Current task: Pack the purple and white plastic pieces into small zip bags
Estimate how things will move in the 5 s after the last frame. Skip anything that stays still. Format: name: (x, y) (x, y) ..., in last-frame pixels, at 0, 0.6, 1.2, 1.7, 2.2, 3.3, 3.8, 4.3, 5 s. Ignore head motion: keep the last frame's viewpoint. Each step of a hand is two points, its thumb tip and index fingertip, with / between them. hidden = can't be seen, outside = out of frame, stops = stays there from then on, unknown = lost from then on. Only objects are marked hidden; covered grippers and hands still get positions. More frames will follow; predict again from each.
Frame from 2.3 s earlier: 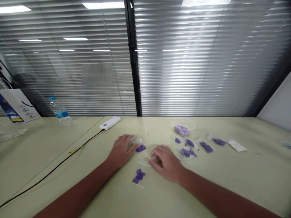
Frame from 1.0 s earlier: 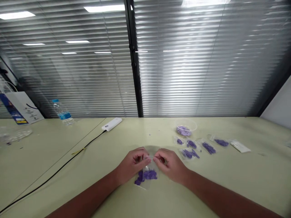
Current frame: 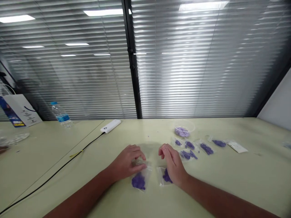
zip bag of purple pieces: (165, 176) (160, 167) (151, 162) (147, 170) (147, 181) (141, 173) (135, 171) stops
zip bag with a few purple pieces: (178, 143) (178, 143) (178, 143) (178, 143) (178, 143) hidden (151, 156) (150, 158) (150, 165)
left hand: (146, 166)/(144, 163) (150, 170)/(152, 172) (147, 160)/(147, 162) (148, 160)/(144, 167) (149, 168)/(142, 174) (147, 192)/(154, 162) (142, 163)/(146, 147) (147, 162)/(148, 162) (146, 155)/(142, 164)
right hand: (165, 147)/(162, 157) (161, 155)/(159, 161) (155, 157)/(156, 160) (155, 162)/(157, 164) (153, 169)/(155, 170) (165, 148)/(167, 146) (156, 167)/(153, 161) (155, 159)/(151, 157) (154, 155)/(156, 161)

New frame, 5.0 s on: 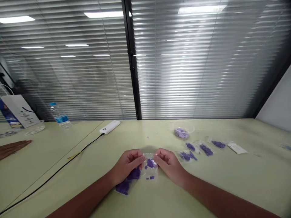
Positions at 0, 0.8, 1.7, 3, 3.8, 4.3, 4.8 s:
zip bag with a few purple pieces: (150, 166) (148, 175) (144, 172) (144, 172) (144, 172) (144, 172) hidden
zip bag of purple pieces: (188, 156) (188, 156) (187, 158) (149, 165) (145, 161) (144, 164) (151, 170)
left hand: (146, 156)/(142, 166) (148, 166)/(146, 171) (142, 156)/(143, 152) (146, 157)/(141, 168) (144, 153)/(139, 165) (146, 156)/(141, 167) (148, 163)/(145, 170)
right hand: (154, 157)/(156, 163) (149, 167)/(153, 173) (179, 153)/(189, 154) (157, 153)/(157, 153) (154, 167)/(155, 163) (152, 168)/(152, 168) (155, 162)/(157, 164)

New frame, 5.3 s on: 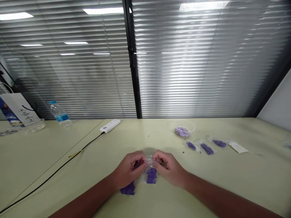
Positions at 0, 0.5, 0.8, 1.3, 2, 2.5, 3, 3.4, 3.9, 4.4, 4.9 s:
zip bag of purple pieces: (151, 173) (150, 181) (151, 170) (145, 176) (145, 176) (145, 176) (145, 176) (145, 176) (145, 176) (145, 176) hidden
zip bag of purple pieces: (191, 146) (191, 146) (191, 146) (190, 145) (189, 143) (156, 154) (151, 158) (152, 166) (149, 175) (145, 168) (148, 174)
left hand: (149, 164)/(146, 169) (151, 168)/(146, 174) (148, 159)/(144, 168) (142, 156)/(144, 150) (143, 156)/(145, 150) (145, 157)/(148, 160) (147, 157)/(142, 163) (148, 158)/(144, 166) (149, 164)/(146, 170) (145, 155)/(141, 161) (143, 150)/(145, 144)
right hand: (153, 163)/(156, 167) (152, 170)/(156, 171) (154, 159)/(158, 165) (180, 147)/(183, 146) (188, 148)/(187, 140) (159, 154)/(153, 144) (155, 152)/(155, 158) (152, 158)/(158, 164) (150, 166)/(156, 171) (159, 157)/(166, 160) (200, 143)/(204, 145)

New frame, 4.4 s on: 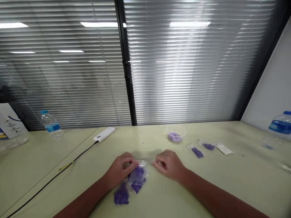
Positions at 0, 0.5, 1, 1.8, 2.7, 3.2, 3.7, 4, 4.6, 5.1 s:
zip bag of purple pieces: (138, 174) (132, 170) stops
zip bag of purple pieces: (197, 152) (194, 152) (168, 160) (166, 181) (165, 192) (164, 199) stops
zip bag of purple pieces: (209, 147) (209, 147) (209, 147) (209, 147) (209, 147) (198, 143) (162, 163) (162, 165) (163, 177) (163, 173)
left hand: (139, 162)/(135, 169) (137, 157)/(139, 151) (156, 149)/(156, 153) (161, 166)/(158, 170) (159, 169)/(160, 169) (157, 165)/(161, 160) (157, 159)/(155, 165) (157, 160)/(156, 165) (159, 167)/(158, 171) (161, 164)/(158, 169)
right hand: (153, 164)/(159, 167) (192, 148)/(195, 149) (167, 148)/(167, 151) (163, 165)/(164, 167) (187, 141)/(185, 142) (194, 140)/(195, 142) (166, 161)/(165, 162) (167, 158)/(165, 161) (164, 168)/(166, 172) (165, 162)/(168, 167)

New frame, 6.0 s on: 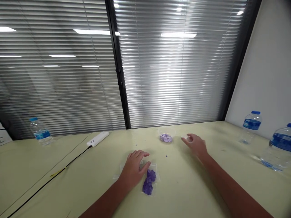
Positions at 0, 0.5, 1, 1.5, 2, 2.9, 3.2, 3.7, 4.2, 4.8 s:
zip bag for white pieces: (189, 139) (155, 162) (153, 159) (148, 156) (151, 161) (152, 161) (152, 162) (151, 162) (151, 161) (153, 163)
left hand: (148, 162)/(149, 157) (149, 161)/(149, 168) (148, 157)/(146, 165) (149, 160)/(148, 164) (153, 170)/(151, 174) (155, 172)/(150, 175) (155, 174)/(151, 177) (155, 172)/(149, 176) (154, 171)/(150, 175) (154, 174)/(152, 176)
right hand: (184, 139)/(187, 137) (154, 172)/(150, 154) (157, 162)/(155, 158) (156, 161)/(160, 161) (154, 170)/(160, 173) (156, 170)/(162, 173) (157, 174)/(161, 176) (156, 171)/(161, 174) (156, 171)/(160, 174) (159, 172)/(160, 175)

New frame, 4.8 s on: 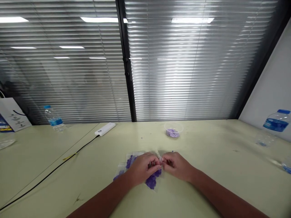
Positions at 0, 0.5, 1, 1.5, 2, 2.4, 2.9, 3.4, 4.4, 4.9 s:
zip bag for white pieces: (160, 157) (161, 157) (160, 158) (161, 157) (164, 159) (169, 148) (159, 138) (153, 139) (163, 130) (166, 161)
left hand: (159, 167)/(157, 168) (154, 165)/(156, 165) (155, 161)/(155, 162) (157, 158)/(155, 163) (155, 156)/(155, 160) (158, 163)/(159, 156) (160, 170)/(160, 167) (158, 167)/(158, 166) (157, 167)/(158, 161) (158, 169)/(157, 162)
right hand: (165, 165)/(166, 169) (166, 166)/(167, 168) (165, 165)/(166, 166) (158, 168)/(157, 151) (160, 165)/(158, 156) (165, 150)/(165, 147) (158, 145)/(157, 138) (153, 142)/(155, 136) (162, 132)/(164, 130) (170, 167)/(170, 160)

